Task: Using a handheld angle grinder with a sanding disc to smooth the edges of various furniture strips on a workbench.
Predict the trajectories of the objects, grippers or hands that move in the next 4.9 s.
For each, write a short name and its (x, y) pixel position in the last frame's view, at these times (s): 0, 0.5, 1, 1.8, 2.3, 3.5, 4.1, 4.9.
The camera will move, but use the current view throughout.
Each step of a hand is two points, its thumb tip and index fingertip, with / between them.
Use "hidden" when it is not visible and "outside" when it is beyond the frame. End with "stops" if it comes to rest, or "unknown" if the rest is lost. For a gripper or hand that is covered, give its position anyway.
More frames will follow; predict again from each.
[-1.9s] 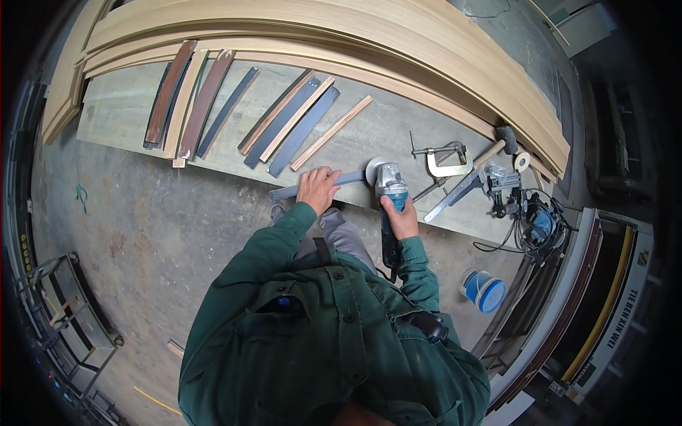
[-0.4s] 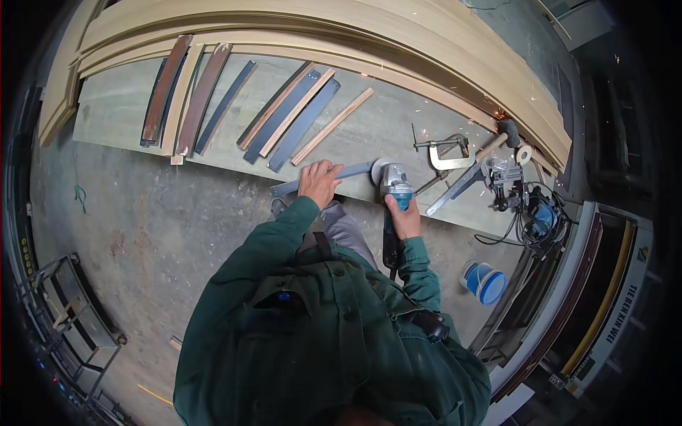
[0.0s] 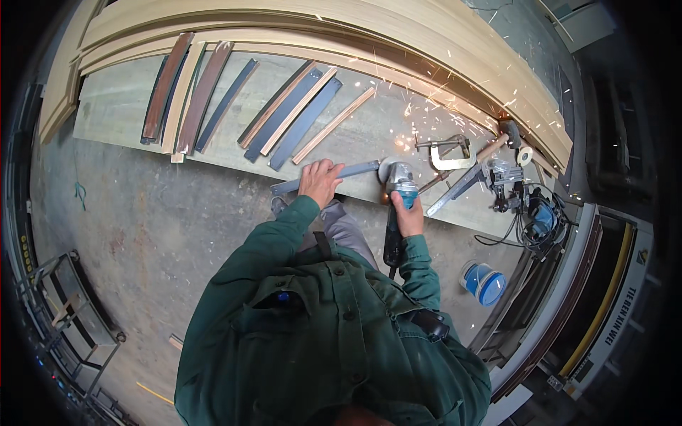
teal angle grinder: (401, 195) (393, 194) (415, 200) (414, 204) (411, 198) (387, 193) (398, 194) (396, 193)
blue-gray faced strip: (325, 177) (323, 178) (314, 168) (198, 82) stops
dark gray faced wooden strip: (275, 101) (275, 101) (275, 101) (291, 92) (338, 182) (334, 188) stops
left hand: (341, 182)/(343, 166) (342, 181)/(345, 166) (321, 167)/(322, 150) (283, 124)/(271, 110) (325, 185)/(329, 189) (321, 191)/(318, 207) stops
right hand: (394, 195)/(405, 188) (385, 196)/(401, 186) (424, 192)/(419, 193) (421, 200)/(416, 200) (411, 198)/(416, 195) (377, 195)/(393, 183) (390, 192)/(400, 186) (387, 194)/(399, 187)

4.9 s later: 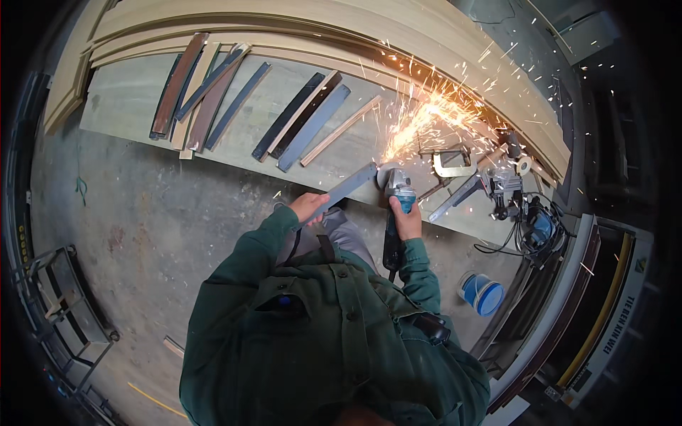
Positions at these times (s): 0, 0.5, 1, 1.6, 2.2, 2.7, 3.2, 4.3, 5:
teal angle grinder: (400, 199) (393, 198) (400, 201) (402, 200) (415, 207) (424, 215) (411, 194) stops
dark gray faced wooden strip: (338, 192) (337, 193) (339, 192) (339, 192) (337, 187) (345, 168) (349, 172) stops
left hand: (328, 195)/(324, 211) (328, 195)/(323, 212) (328, 194)/(323, 212) (328, 194)/(324, 211) (325, 193)/(328, 205) (369, 172)/(375, 175) (354, 181)/(354, 161) stops
right hand: (391, 199)/(402, 194) (384, 200)/(398, 191) (391, 200)/(402, 195) (393, 199)/(404, 194) (412, 202)/(417, 202) (424, 210)/(425, 210) (405, 193)/(413, 190) (407, 189)/(414, 188) (405, 186)/(412, 186)

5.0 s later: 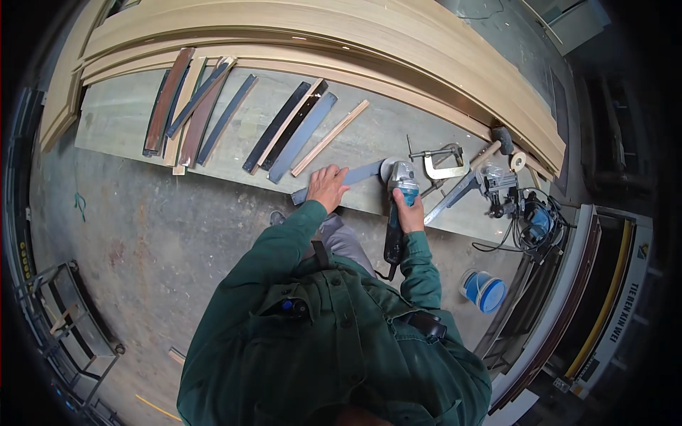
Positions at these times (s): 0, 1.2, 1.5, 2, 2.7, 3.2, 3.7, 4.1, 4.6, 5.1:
teal angle grinder: (403, 194) (401, 193) (414, 196) (416, 201) (410, 212) (404, 200) (388, 208) stops
dark gray faced wooden strip: (340, 180) (340, 180) (341, 180) (340, 178) (239, 120) stops
blue-gray faced wooden strip: (275, 126) (275, 126) (275, 126) (275, 126) (283, 117) (333, 197) stops
left hand: (347, 188)/(348, 169) (347, 189)/(347, 169) (346, 189)/(347, 169) (342, 182)/(341, 164) (280, 129)/(267, 119) (335, 208)/(331, 187) stops
right hand: (396, 190)/(404, 189) (394, 190)/(404, 190) (407, 190)/(413, 192) (415, 190)/(418, 192) (415, 205)/(411, 208) (400, 198)/(406, 195) (379, 211)/(391, 201) stops

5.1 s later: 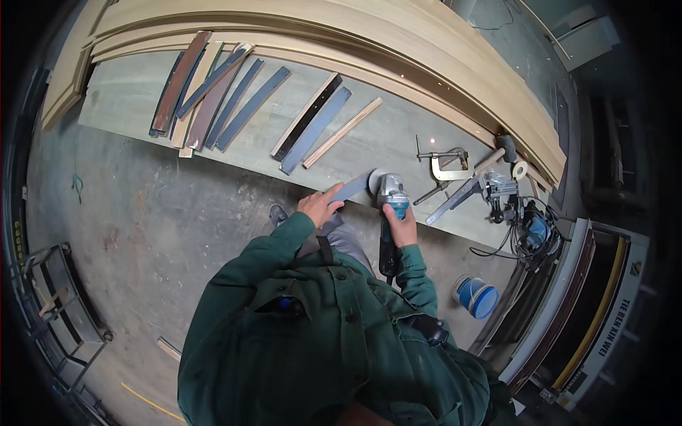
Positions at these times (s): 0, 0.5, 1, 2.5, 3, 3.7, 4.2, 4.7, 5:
teal angle grinder: (393, 206) (393, 206) (390, 203) (405, 199) (408, 200) (408, 203) (403, 197) (410, 200) (403, 195)
blue-gray faced wooden strip: (341, 195) (342, 195) (343, 195) (342, 174) stops
left hand: (342, 205)/(341, 182) (342, 206)/(341, 183) (343, 204)/(341, 182) (352, 181)/(356, 163) stops
right hand: (386, 206)/(398, 199) (385, 206)/(398, 198) (382, 205)/(395, 197) (398, 199)/(408, 194) (402, 198)/(411, 194) (401, 199)/(409, 196) (395, 197)/(406, 193) (404, 196)/(411, 194) (397, 194)/(406, 190)

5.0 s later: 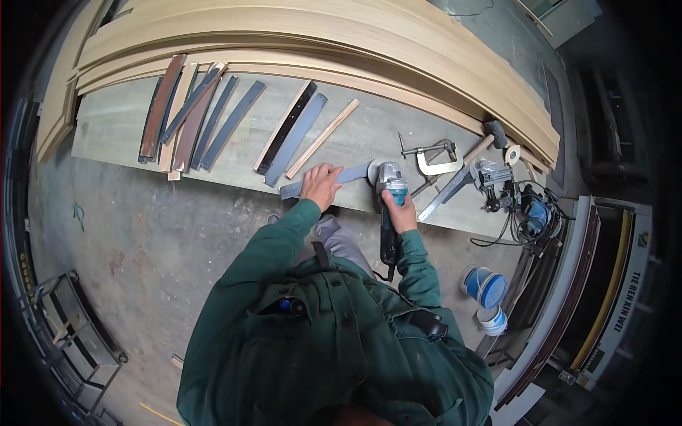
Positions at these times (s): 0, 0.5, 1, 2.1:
teal angle grinder: (392, 194) (399, 197) (416, 206) (378, 198)
blue-gray faced wooden strip: (328, 179) (329, 178) (281, 146) (226, 115)
wooden strip with black side: (285, 126) (285, 126) (285, 126) (329, 200)
left hand: (340, 186)/(343, 168) (338, 185)/(341, 168) (289, 150)/(284, 129) (320, 208)/(313, 207)
right hand: (385, 193)/(395, 189) (392, 196)/(401, 193) (417, 198)/(418, 201) (370, 201)/(383, 190)

